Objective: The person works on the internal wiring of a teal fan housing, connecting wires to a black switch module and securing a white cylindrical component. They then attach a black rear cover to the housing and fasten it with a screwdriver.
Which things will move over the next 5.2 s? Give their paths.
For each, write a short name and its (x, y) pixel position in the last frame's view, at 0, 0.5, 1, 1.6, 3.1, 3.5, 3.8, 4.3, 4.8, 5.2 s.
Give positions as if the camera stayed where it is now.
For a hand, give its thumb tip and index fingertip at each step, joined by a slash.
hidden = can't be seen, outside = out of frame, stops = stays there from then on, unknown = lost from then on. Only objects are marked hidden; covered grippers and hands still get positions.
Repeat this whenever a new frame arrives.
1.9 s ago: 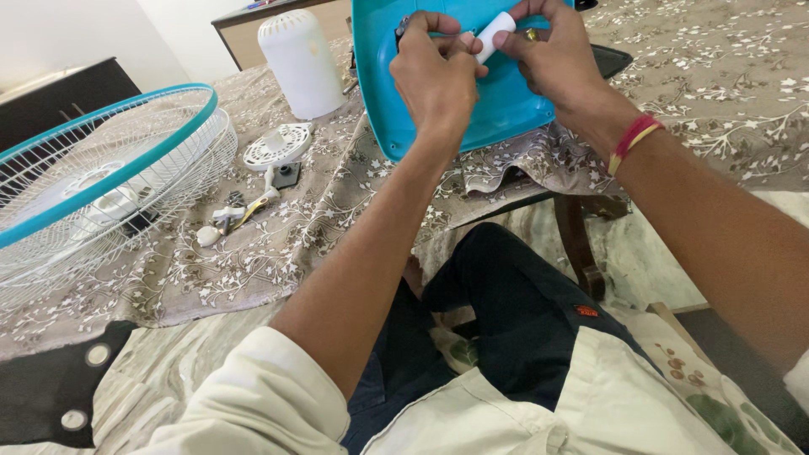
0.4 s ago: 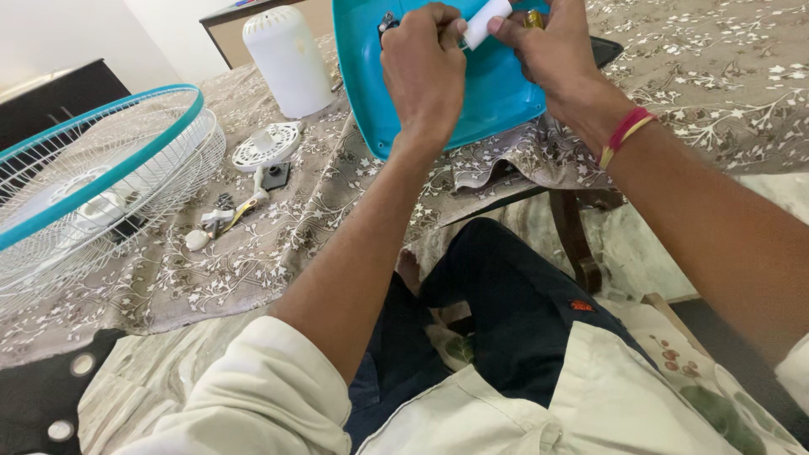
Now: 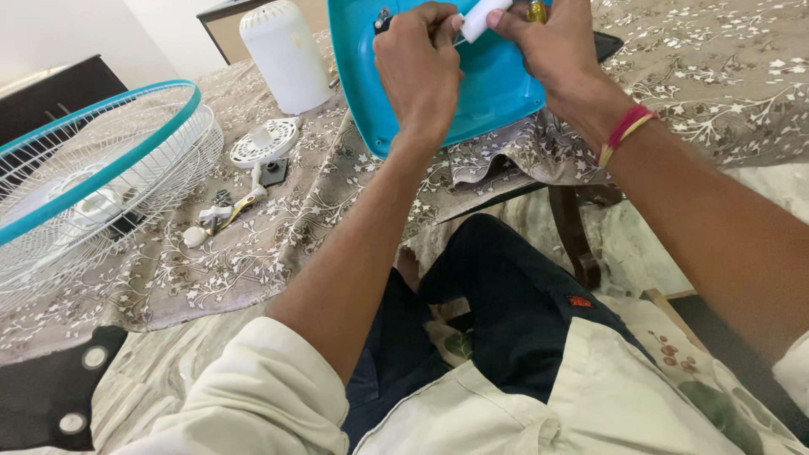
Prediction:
teal fan housing: (475, 70) (475, 70) (475, 70) (475, 70) hidden (434, 83) stops
white cylindrical capacitor: (484, 16) (484, 15) (480, 22) (465, 35) (444, 56) (442, 55) (441, 55) (437, 57) (436, 59) (456, 48)
yellow screwdriver: (537, 11) (538, 12) (539, 8) (491, 15) hidden (467, 26) (467, 28) (464, 29) (461, 31) (511, 5)
left hand: (454, 14)/(455, 12) (453, 16)/(438, 2) (453, 12)/(449, 12) (442, 21)/(443, 8) unknown
right hand: (493, 19)/(507, 9) (491, 17)/(504, 3) (486, 28)/outside (464, 25)/(473, 21) (457, 26)/(464, 28) (452, 27)/(463, 33) (446, 26)/(463, 39) (446, 35)/(457, 35) (445, 37)/(454, 39) (491, 26)/(483, 25)

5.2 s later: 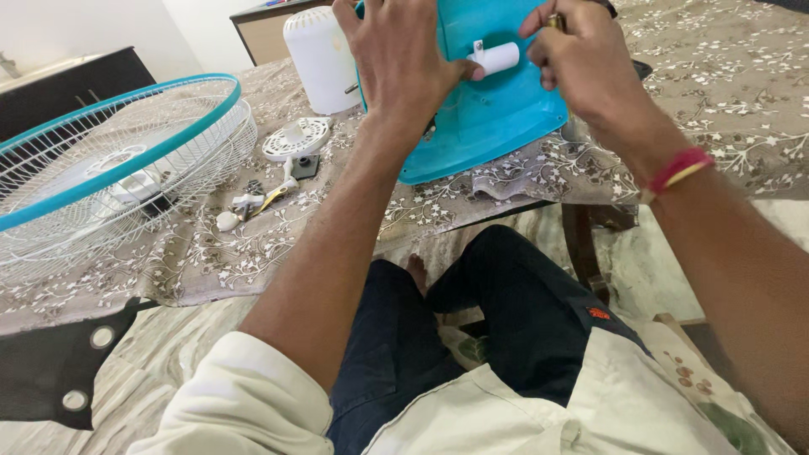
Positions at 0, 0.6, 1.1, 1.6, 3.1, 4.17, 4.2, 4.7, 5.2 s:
yellow screwdriver: (554, 23) (568, 119) (561, 54) (541, 60) (521, 59) (506, 57) (505, 58) (517, 61) (523, 48)
left hand: (476, 71)/outside (480, 72)/outside (480, 68)/outside (482, 68)/outside (479, 63)/outside (474, 62)/outside (473, 62)/outside (475, 63)/outside (474, 51)/outside
right hand: (533, 41)/(524, 39) (576, 105)/(585, 101) (577, 53)/(569, 53) (557, 57)/(546, 51) (525, 55)/(550, 62) (516, 47)/(520, 83) (516, 51)/(515, 82) (508, 46)/(505, 62) (513, 51)/(514, 44)

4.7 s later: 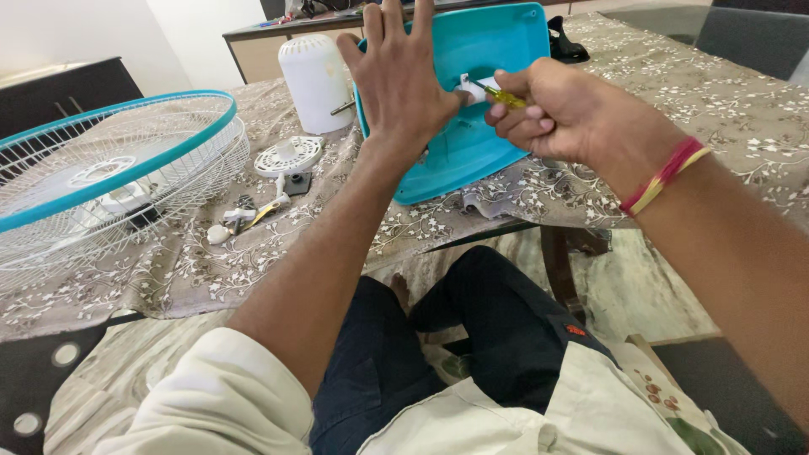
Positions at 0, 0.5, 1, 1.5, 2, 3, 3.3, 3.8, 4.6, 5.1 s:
teal fan housing: (463, 116) (462, 117) (460, 119) (458, 118) (456, 117) (465, 116) (458, 113) (439, 109) (438, 108) (354, 165)
yellow screwdriver: (503, 97) (510, 87) (512, 89) (490, 84) (484, 88) (583, 113) (575, 120) (602, 117) (732, 82) (595, 96)
black vented cover: hidden hidden hidden hidden hidden (564, 106) (564, 106) (571, 108) (656, 46) (451, 98)
left hand: (465, 97)/outside (464, 86)/(428, 22) (464, 85)/(429, 30) (462, 82)/(427, 38) (462, 84)/(428, 36) (417, 85)/(365, 30) (379, 105)/(367, 100) (341, 95)/(343, 106) (325, 115)/(346, 127) (300, 129)/(358, 143)
right hand: (495, 84)/(492, 98) (501, 89)/(501, 83) (502, 91)/(498, 82) (497, 89)/(497, 85) (496, 81)/(488, 98) (559, 142)/(562, 127) (559, 139)/(571, 133) (575, 141)/(602, 129) (703, 51)/(705, 64) (563, 19)/(568, 35)

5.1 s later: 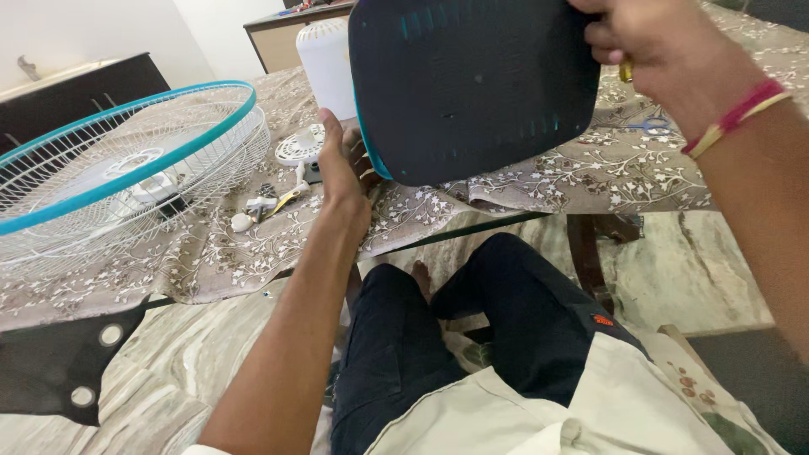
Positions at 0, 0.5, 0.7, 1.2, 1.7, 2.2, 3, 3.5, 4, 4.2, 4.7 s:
teal fan housing: (372, 152) (423, 173) (356, 72) (358, 74) (359, 75) (361, 74) (369, 77) (363, 76) hidden hidden hidden
yellow screwdriver: (626, 70) (595, 49) (615, 13) (615, 13) (606, 25) (612, 58) (623, 60) (618, 56) (614, 61) (610, 62) (603, 61)
black vented cover: (470, 78) (460, 75) (468, 78) (468, 79) (469, 81) (474, 78) (479, 71) (475, 74) (471, 79) (464, 80) (449, 86)
left hand: (317, 116)/(375, 129) (359, 116)/(364, 125) (367, 116)/(358, 116) (389, 121)/(377, 120) (397, 132)/(372, 118) (408, 131)/(377, 111) (424, 148)/(373, 97) (419, 141)/(368, 100) (429, 140)/(346, 72) (418, 138)/(347, 73) (384, 129)/(353, 106)
right hand: outside/(596, 3) (558, 9)/(576, 10) (563, 7)/(581, 14) (567, 5)/(582, 8) (557, 26)/(578, 8) (559, 49)/(584, 49) (582, 42)/(587, 57) (579, 44)/(587, 58) (579, 42)/(583, 65) (573, 41)/(584, 64) (551, 49)/(572, 57)

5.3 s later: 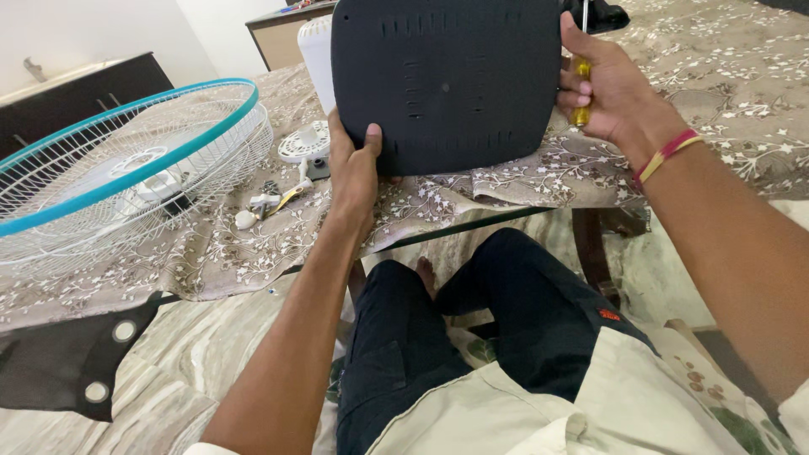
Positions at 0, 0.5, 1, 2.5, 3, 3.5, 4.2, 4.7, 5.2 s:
yellow screwdriver: (582, 73) (576, 70) (584, 56) (599, 123) (570, 98) (577, 121) (586, 123) (648, 117) (613, 120)
black vented cover: (445, 86) (443, 89) (449, 87) (450, 67) (453, 61) (457, 66) (457, 47) (521, 62) (464, 59)
beige floral tablecloth: (420, 196) (420, 196) (420, 196) (420, 196) (420, 196) (420, 196) (434, 195) (471, 193) (443, 202)
left hand: (374, 125)/(347, 102) (376, 113)/(345, 107) (384, 113)/(355, 107) (390, 145)/(368, 126) (396, 146)/(372, 125) (389, 146)/(371, 131) (463, 179)/(429, 153) (482, 196)/(443, 165) (375, 121)/(382, 117)
right hand: (567, 15)/(551, 45) (561, 15)/(549, 53) (546, 3)/(562, 44) (521, 106)/(535, 89) (521, 75)/(529, 79) (520, 118)/(529, 88) (531, 88)/(536, 92) (594, 100)/(595, 103) (553, 97)/(559, 97)

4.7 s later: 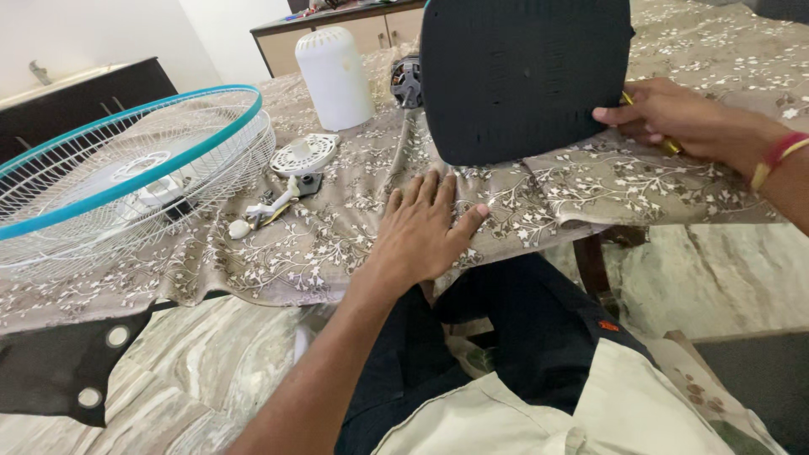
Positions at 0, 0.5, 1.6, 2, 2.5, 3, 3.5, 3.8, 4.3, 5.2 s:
yellow screwdriver: (651, 129) (617, 132) (616, 137) (625, 115) (622, 112) (625, 113) (621, 110) (619, 112) (619, 112) (605, 110)
black vented cover: (526, 72) (469, 69) (475, 87) (481, 87) (480, 87) (482, 86) (480, 85) (475, 89) (478, 88) (496, 83)
beige floral tablecloth: (474, 202) (445, 209) stops
small metal screw: hidden hidden hidden hidden hidden hidden (356, 64) (386, 36) (392, 30) (400, 21)
left hand: (485, 205)/(447, 173) (379, 127)/(386, 124) (319, 159)/(324, 150) (243, 196)/(251, 190) (257, 184)/(262, 186) (262, 179)/(269, 183) (351, 73)/(346, 69) (381, 40)/(375, 40) (385, 25)/(373, 16) (418, 63)/(402, 43)
right hand: (597, 111)/(599, 114) (558, 108)/(563, 108) (568, 89)/(568, 110) (636, 42)/(592, 85) (631, 53)/(591, 92) (632, 50)/(591, 91) (629, 48)/(589, 90) (627, 49)/(586, 91) (629, 48)/(587, 91) (603, 85)/(584, 82)

